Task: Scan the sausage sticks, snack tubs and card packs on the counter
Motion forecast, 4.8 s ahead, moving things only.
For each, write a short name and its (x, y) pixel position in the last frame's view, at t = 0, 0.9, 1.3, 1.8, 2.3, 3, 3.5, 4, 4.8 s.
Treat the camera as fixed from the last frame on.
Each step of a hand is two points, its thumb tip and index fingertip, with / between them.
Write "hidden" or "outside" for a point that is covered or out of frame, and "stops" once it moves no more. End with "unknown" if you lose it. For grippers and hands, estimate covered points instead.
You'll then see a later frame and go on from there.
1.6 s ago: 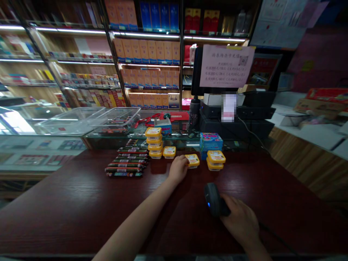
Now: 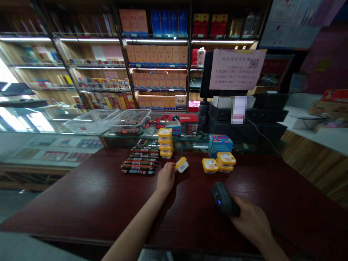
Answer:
black barcode scanner: (225, 199) (211, 205) (218, 201) stops
yellow-lidded snack tub: (182, 165) (182, 167) (181, 166) (204, 155) (229, 149) stops
yellow-lidded snack tub: (165, 133) (165, 133) (165, 133) (165, 133) (165, 133) (165, 133) (164, 133) (174, 135) (186, 166)
left hand: (174, 169)/(176, 167) (176, 173)/(177, 171) (174, 173)/(177, 171) (197, 162)/(200, 159) (221, 153)/(224, 154) (203, 158)/(208, 154) (156, 138)/(160, 135) (164, 140)/(168, 136) (180, 171)/(182, 168)
right hand: (234, 209)/(226, 199) (210, 217)/(207, 205) (229, 211)/(221, 200) (231, 209)/(223, 195) (231, 208)/(224, 195) (229, 209)/(224, 197) (228, 209)/(223, 199) (227, 210)/(223, 199) (217, 213)/(214, 202)

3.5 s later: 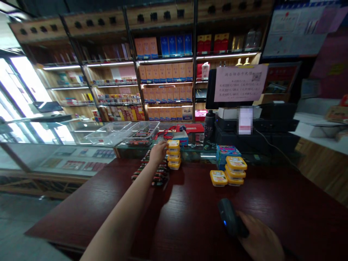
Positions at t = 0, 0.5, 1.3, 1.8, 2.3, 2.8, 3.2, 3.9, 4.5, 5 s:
yellow-lidded snack tub: (173, 144) (183, 146) (195, 177) (195, 177) (196, 179) (218, 160) (239, 153) stops
yellow-lidded snack tub: (173, 152) (173, 152) (173, 152) (173, 152) (173, 152) (173, 152) (173, 152) (173, 152) (174, 150) (190, 164)
left hand: (166, 149)/(170, 146) (174, 151)/(177, 147) (189, 182)/(191, 179) (190, 184)/(192, 180) (189, 183)/(192, 179) (208, 165)/(212, 160) (230, 155)/(234, 155) (214, 164)/(218, 159) (168, 154)/(172, 151) (183, 167)/(184, 165)
right hand: (241, 227)/(235, 215) (241, 227)/(235, 215) (229, 230)/(226, 217) (225, 230)/(223, 217) (243, 227)/(236, 216) stops

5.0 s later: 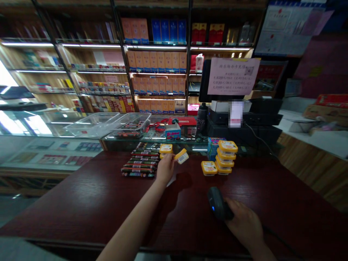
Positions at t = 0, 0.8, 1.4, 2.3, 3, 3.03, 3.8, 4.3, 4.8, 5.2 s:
black barcode scanner: (219, 204) (217, 205) (221, 201) (218, 202) (218, 203) (218, 203) (218, 204) (218, 203) (210, 208) (209, 209)
yellow-lidded snack tub: (182, 156) (188, 171) (188, 171) (210, 160) (211, 163) stops
yellow-lidded snack tub: (166, 149) (166, 149) (166, 149) (166, 149) (166, 149) (166, 149) (166, 149) (181, 169) stops
left hand: (174, 159)/(175, 158) (184, 175)/(184, 174) (183, 175)/(184, 174) (204, 165)/(208, 164) (204, 174)/(206, 165) (204, 175)/(205, 165) (161, 152)/(163, 153) (174, 172)/(175, 171) (175, 178)/(176, 176) (176, 178)/(176, 176)
right hand: (229, 212)/(223, 201) (218, 218)/(215, 205) (226, 210)/(223, 201) (228, 212)/(223, 199) (226, 212)/(222, 200) (226, 212)/(222, 200) (226, 213)/(223, 203) (226, 211)/(221, 201) (210, 221)/(208, 207) (213, 222)/(208, 210)

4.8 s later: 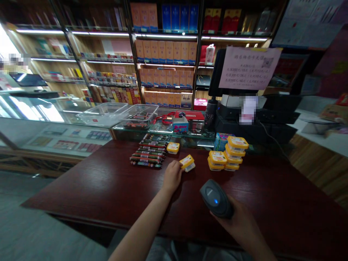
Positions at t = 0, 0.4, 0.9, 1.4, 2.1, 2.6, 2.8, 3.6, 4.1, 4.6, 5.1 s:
black barcode scanner: (216, 199) (215, 201) (220, 195) (218, 195) (218, 195) (219, 196) (219, 196) (219, 195) (210, 196) (211, 195) (214, 192)
yellow-lidded snack tub: (188, 163) (187, 163) (188, 163) (214, 146) (221, 150) stops
yellow-lidded snack tub: (173, 148) (173, 148) (173, 148) (173, 148) (173, 148) (173, 148) (175, 147) (187, 161) (189, 163) (189, 163) (194, 152)
left hand: (182, 169)/(183, 167) (182, 169)/(183, 168) (181, 168)/(184, 166) (205, 151)/(208, 149) (217, 156)/(219, 154) (177, 150)/(179, 149) (171, 148)/(172, 150) (182, 164)/(183, 163) (184, 167)/(185, 166) (183, 166)/(183, 166) (188, 158)/(189, 157)
right hand: (216, 211)/(214, 199) (219, 213)/(214, 201) (228, 202)/(224, 196) (227, 203)/(223, 192) (229, 204)/(224, 192) (227, 205)/(223, 194) (227, 204)/(223, 193) (228, 205)/(222, 191) (213, 209)/(209, 197) (217, 207)/(214, 199) (223, 202)/(219, 190)

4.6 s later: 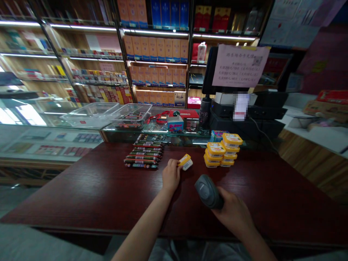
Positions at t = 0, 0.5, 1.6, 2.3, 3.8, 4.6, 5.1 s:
yellow-lidded snack tub: (185, 162) (190, 151) (218, 141) stops
dark wrapped sausage stick: (141, 166) (141, 166) (141, 166) (144, 168) (181, 163) (182, 163) (180, 161)
left hand: (180, 166)/(180, 165) (184, 157)/(186, 156) (214, 149)/(216, 142) (140, 168)/(145, 160) (179, 170)/(180, 164) (180, 171)/(181, 165) (174, 169)/(171, 168)
right hand: (215, 203)/(212, 196) (221, 198)/(216, 187) (221, 198)/(216, 188) (220, 199)/(217, 190) (215, 203)/(210, 192) (212, 200)/(210, 191) (219, 196)/(216, 190)

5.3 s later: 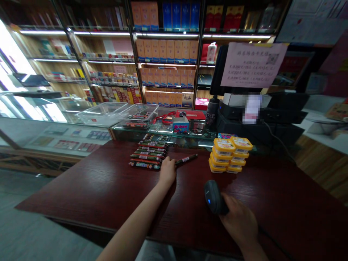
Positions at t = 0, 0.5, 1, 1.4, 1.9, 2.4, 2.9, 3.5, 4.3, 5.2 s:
dark wrapped sausage stick: (186, 159) (199, 150) stops
dark wrapped sausage stick: (145, 165) (145, 165) (145, 165) (149, 168) (144, 173) (175, 158) (175, 159) (176, 163) (177, 165) (186, 156)
left hand: (174, 166)/(176, 165) (189, 153)/(191, 152) (191, 158)/(192, 151) (150, 165)/(154, 161) (139, 170)/(144, 166) (171, 166)/(173, 160) (175, 168)/(178, 165) (177, 169)/(179, 163) (177, 170)/(179, 164) (179, 163)/(182, 159)
right hand: (223, 206)/(220, 197) (224, 206)/(218, 197) (223, 206)/(218, 196) (223, 207)/(219, 199) (224, 208)/(219, 199) (225, 207)/(219, 199) (219, 208)/(216, 197) (213, 208)/(211, 197) (212, 207)/(209, 197) (220, 205)/(216, 195)

